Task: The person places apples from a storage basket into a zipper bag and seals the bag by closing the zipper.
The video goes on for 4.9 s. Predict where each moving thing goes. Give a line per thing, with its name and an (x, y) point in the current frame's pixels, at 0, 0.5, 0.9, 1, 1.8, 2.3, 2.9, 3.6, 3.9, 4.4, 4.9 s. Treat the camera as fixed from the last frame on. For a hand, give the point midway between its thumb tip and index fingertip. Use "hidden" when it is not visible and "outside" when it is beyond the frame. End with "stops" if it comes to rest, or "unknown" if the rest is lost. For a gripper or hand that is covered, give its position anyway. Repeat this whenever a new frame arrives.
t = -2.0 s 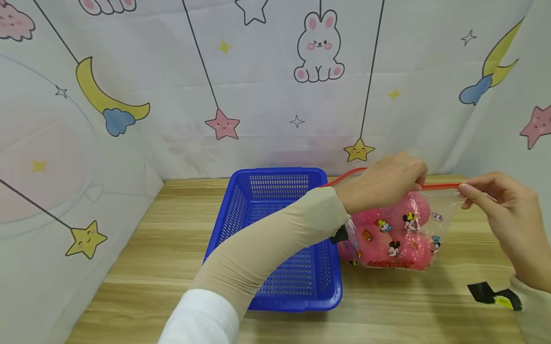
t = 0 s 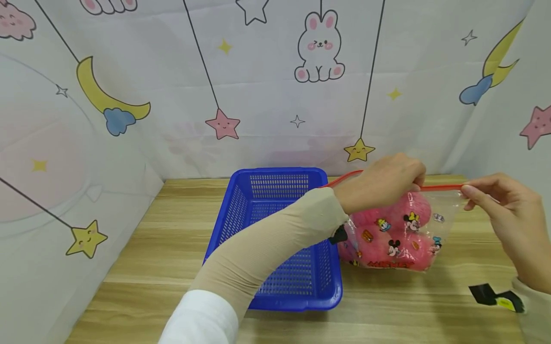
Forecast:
left hand: (409, 191) (408, 191) (407, 191) (406, 191) (401, 191) (400, 192) (398, 194) (395, 193) (393, 194) (391, 193) (388, 193)

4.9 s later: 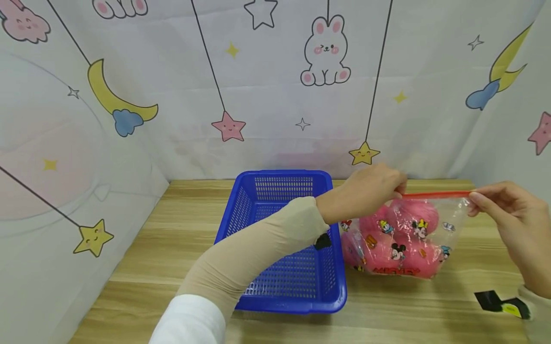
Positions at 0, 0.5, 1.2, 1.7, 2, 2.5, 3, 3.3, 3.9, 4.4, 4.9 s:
left hand: (393, 197) (391, 196) (387, 196) (385, 196) (383, 195) (378, 194) (376, 194) (372, 194) (368, 193) (365, 194) (362, 194)

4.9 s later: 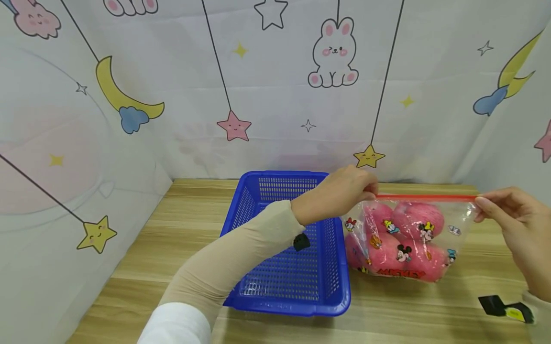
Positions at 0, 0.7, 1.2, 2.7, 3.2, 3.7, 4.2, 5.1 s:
left hand: (368, 197) (365, 197) (361, 198) (348, 197) (343, 197) (338, 197) (334, 197) (334, 189)

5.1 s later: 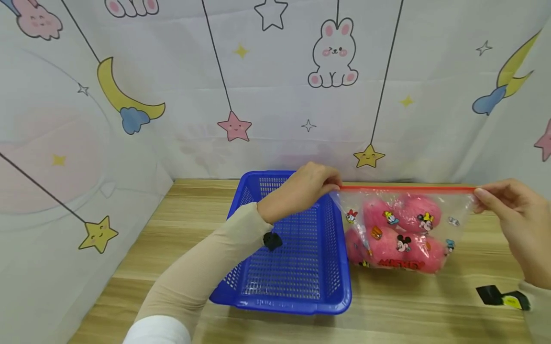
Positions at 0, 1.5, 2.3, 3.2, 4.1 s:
clear zipper bag of apples: (403, 228) (402, 207) (405, 225) (406, 246) hidden
left hand: (334, 189) (347, 192) (352, 231) (355, 275) unknown
right hand: (467, 190) (468, 186) (480, 228) (486, 282) unknown

